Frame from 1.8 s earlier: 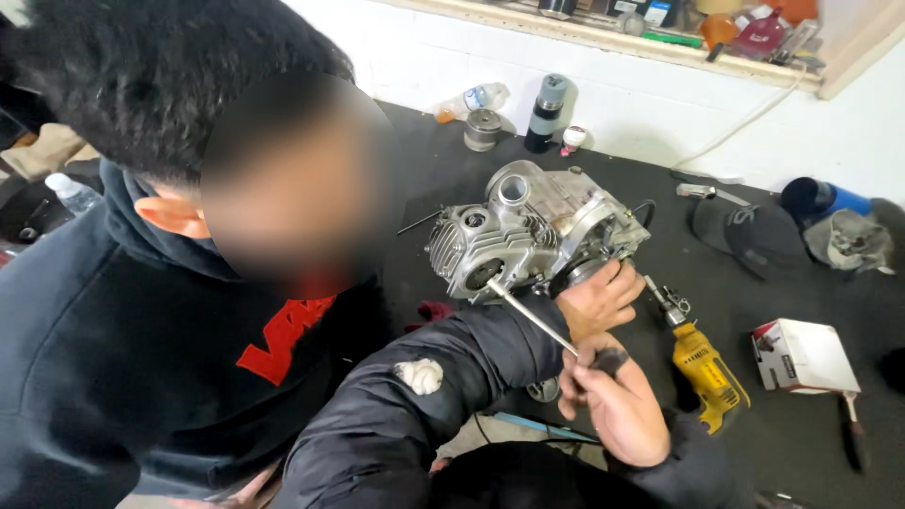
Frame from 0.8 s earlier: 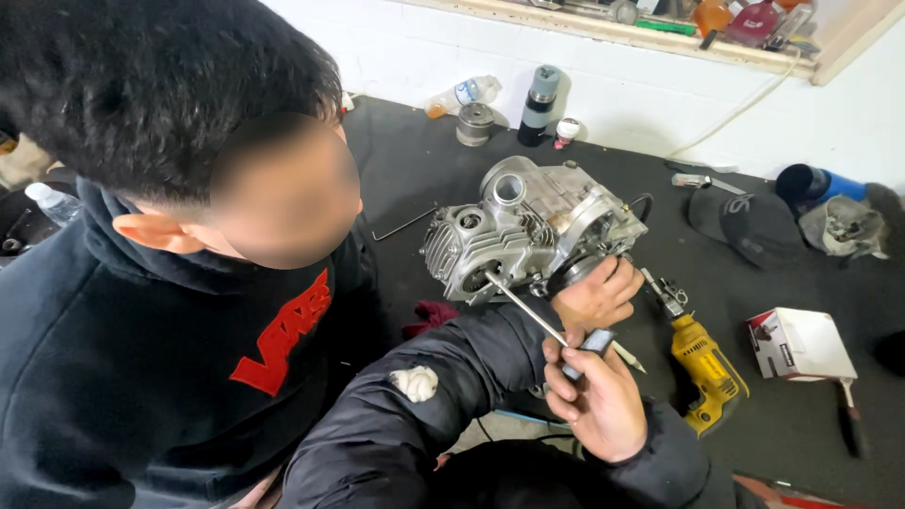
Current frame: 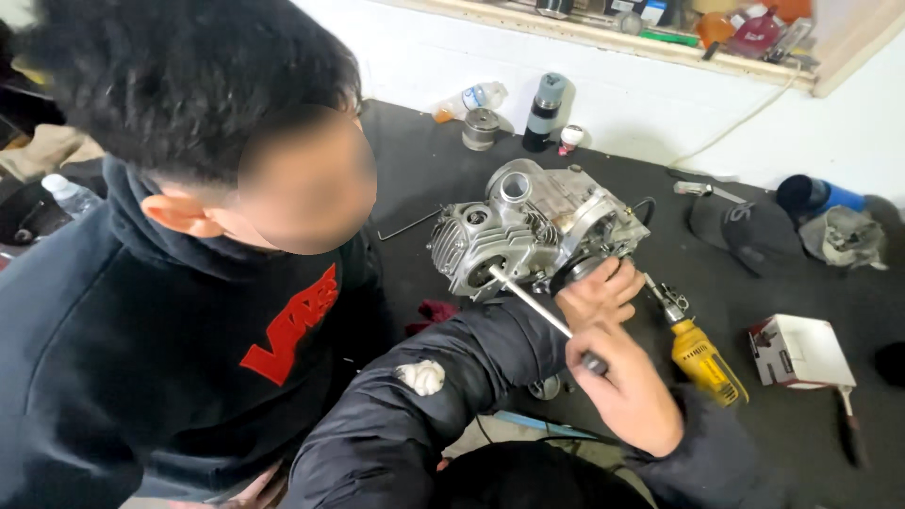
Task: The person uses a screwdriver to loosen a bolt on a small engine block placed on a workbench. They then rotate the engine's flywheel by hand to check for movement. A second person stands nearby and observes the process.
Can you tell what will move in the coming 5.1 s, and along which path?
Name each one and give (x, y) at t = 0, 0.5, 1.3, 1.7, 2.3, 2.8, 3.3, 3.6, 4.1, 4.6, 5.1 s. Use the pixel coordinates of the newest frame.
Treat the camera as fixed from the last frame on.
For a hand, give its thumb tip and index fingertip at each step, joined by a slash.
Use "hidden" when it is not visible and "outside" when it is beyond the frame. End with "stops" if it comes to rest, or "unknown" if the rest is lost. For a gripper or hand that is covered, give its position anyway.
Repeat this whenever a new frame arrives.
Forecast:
T-handle socket driver with black grip: (552, 320) (537, 326) (518, 335) (510, 331) (525, 315) (545, 364) (526, 344) (529, 339) (535, 329) (520, 324) (534, 327)
round metal engine flywheel: (575, 273) (575, 270) (579, 269) (578, 269) (579, 269) (598, 286) stops
left hand: (601, 316)/(616, 296) (610, 314)/(620, 296) (615, 311)/(619, 293) (613, 312)/(620, 293) (628, 314)/(638, 301) (525, 346)/(546, 345) (491, 298)/(510, 313) (493, 295)/(511, 309) (504, 290)/(521, 303) (491, 284)/(510, 299) (501, 288)/(517, 302)
right hand: (582, 376)/(574, 362) (556, 363)/(560, 353) (539, 361)/(534, 356) (521, 389)/(514, 377) (558, 370)/(551, 359) (580, 403)/(562, 396) (557, 376)/(533, 353) (568, 361)/(541, 341) (557, 371)/(541, 354) (541, 372)/(529, 352) (570, 354)/(544, 342)

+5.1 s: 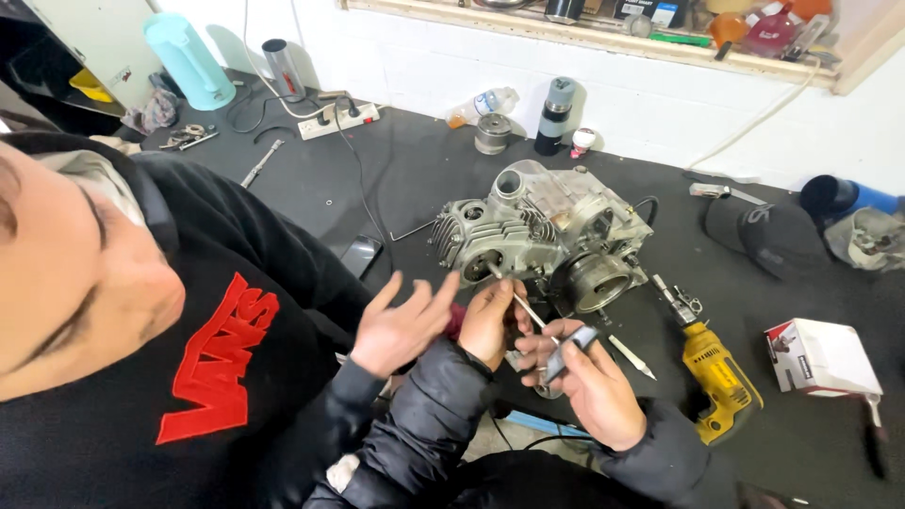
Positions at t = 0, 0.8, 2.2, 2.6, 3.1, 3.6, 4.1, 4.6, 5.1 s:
T-handle socket driver with black grip: (537, 320) (587, 374) (556, 282) (546, 284) (548, 282) (565, 288) (569, 283) (540, 281) (532, 362)
left hand: (507, 282)/(522, 296) (523, 354)/(517, 357) (545, 419)/(535, 402) (543, 419)/(535, 402) (544, 420)/(535, 405) (543, 421)/(534, 407) (543, 416)/(534, 402) (543, 417)/(536, 403) (539, 372)/(546, 361)
right hand: (571, 345)/(546, 334) (609, 395)/(601, 382) (569, 300)/(563, 285) (566, 301)/(561, 279) (566, 303)/(562, 279) (572, 306)/(565, 280) (575, 300)/(570, 273) (569, 297)/(564, 272) (550, 397)/(544, 372)

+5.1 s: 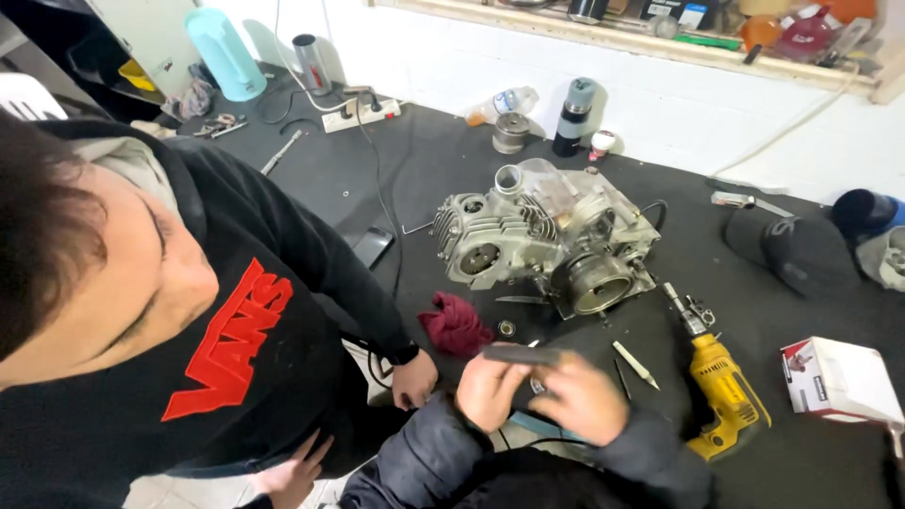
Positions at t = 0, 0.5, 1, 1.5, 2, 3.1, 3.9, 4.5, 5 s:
T-handle socket driver with black grip: (520, 355) (534, 359) (519, 348) (528, 339) (516, 307) (513, 298) (501, 290) (515, 294) (510, 293)
round metal engine flywheel: (597, 283) (597, 283) (597, 283) (597, 283) (597, 283) (585, 267) stops
left hand: (526, 365)/(534, 354) (548, 349)/(541, 338) (535, 341)/(527, 329) (537, 335)/(534, 326) (562, 363)/(568, 327) (614, 306)/(635, 288) (611, 312)/(631, 291) (613, 306)/(626, 289) (616, 318)/(626, 293)
right hand: (536, 391)/(533, 366) (543, 379)/(548, 344) (526, 371)/(516, 332) (528, 367)/(537, 331) (524, 374)/(509, 327) (531, 377)/(503, 349) (495, 340)/(478, 327) (523, 364)/(505, 346) (530, 364)/(514, 343)

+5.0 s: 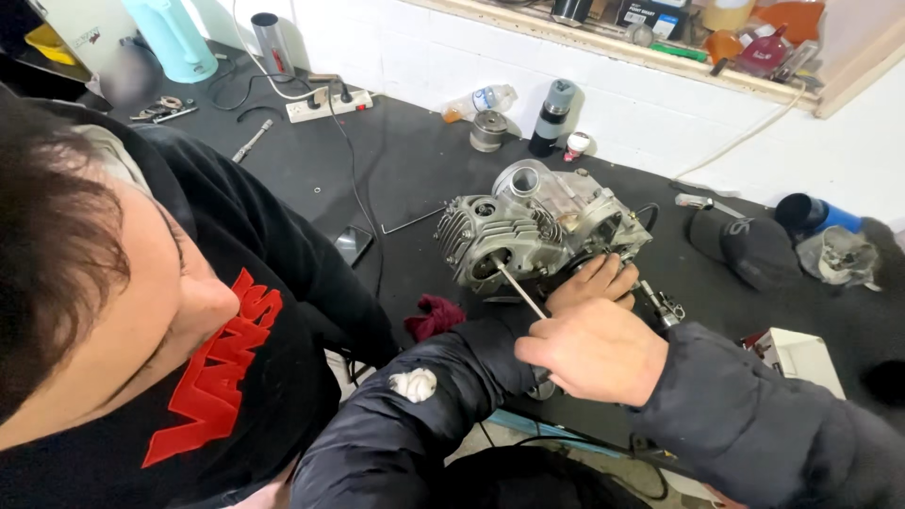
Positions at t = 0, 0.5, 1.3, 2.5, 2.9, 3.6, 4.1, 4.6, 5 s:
T-handle socket driver with black grip: (532, 304) (514, 309) (523, 302) (514, 304) (525, 325) (515, 316) (511, 322) stops
right hand: (556, 377)/(539, 357) (528, 382)/(514, 369) (515, 349)/(513, 341) (523, 349)/(516, 345) (542, 406)/(527, 387) (532, 382)/(541, 377) (516, 364)/(518, 360) (517, 387)/(512, 381) (517, 384)/(506, 375)

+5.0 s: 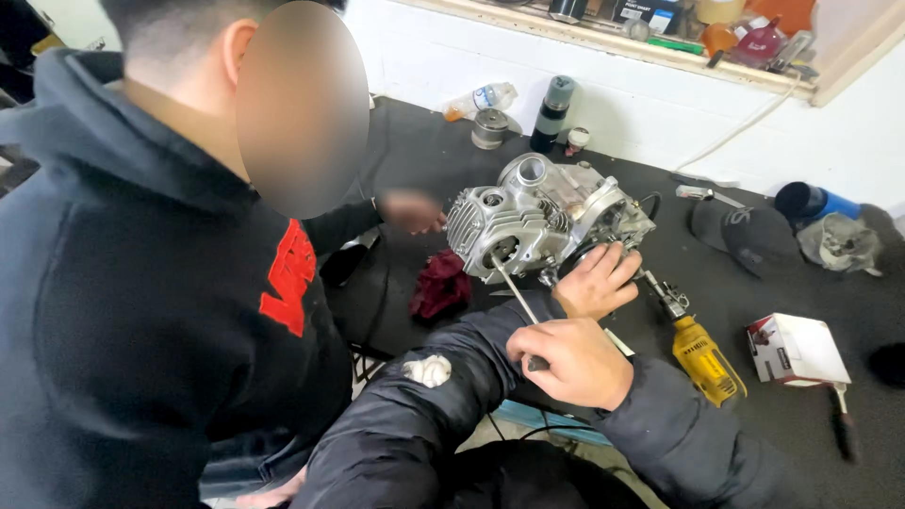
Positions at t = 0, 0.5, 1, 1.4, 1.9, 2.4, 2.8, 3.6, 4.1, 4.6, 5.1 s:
T-handle socket driver with black grip: (525, 307) (523, 301) (521, 300) (533, 300) (779, 313) (750, 312) (745, 323) stops
left hand: (622, 295)/(624, 283) (618, 297)/(625, 284) (621, 295)/(625, 284) (621, 297)/(632, 283) (570, 417)/(574, 396) (534, 408)/(526, 390) (524, 379)/(520, 364) (507, 344)/(505, 329) (492, 192)/(489, 186) (487, 202)/(481, 195) (506, 234)/(498, 197)
right hand: (528, 364)/(518, 355) (546, 374)/(535, 357) (535, 370)/(522, 354) (543, 380)/(529, 356) (762, 337)/(759, 333) (717, 332)/(720, 329) (622, 315)/(657, 272) (594, 270)/(640, 247) (580, 283)/(632, 244) stops

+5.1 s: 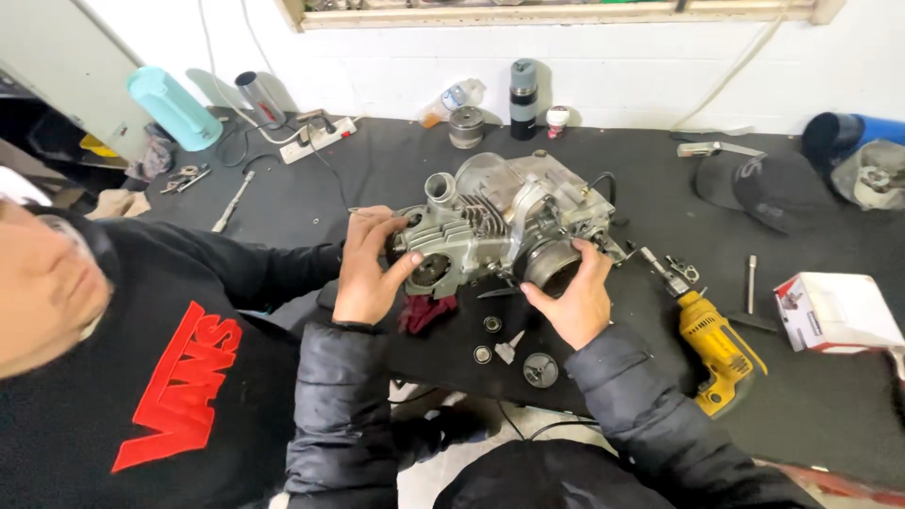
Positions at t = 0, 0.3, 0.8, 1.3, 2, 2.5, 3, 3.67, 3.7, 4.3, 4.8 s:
left hand: (418, 257)/(403, 222) (420, 257)/(404, 223) (421, 258)/(404, 224) (421, 256)/(404, 222) (418, 257)/(403, 221) (420, 257)/(402, 221) (423, 255)/(404, 218) (402, 221)/(401, 213) (402, 220)/(400, 213) (414, 258)/(405, 224) (413, 259)/(406, 224)
right hand: (527, 288)/(580, 241) (536, 300)/(536, 259) (542, 300)/(526, 275) (541, 297)/(526, 269) (528, 307)/(548, 248) (526, 287)/(566, 238) (534, 268)/(584, 238) (533, 277)/(589, 234) (534, 277)/(590, 234) (530, 286)/(580, 236) (528, 290)/(571, 238)

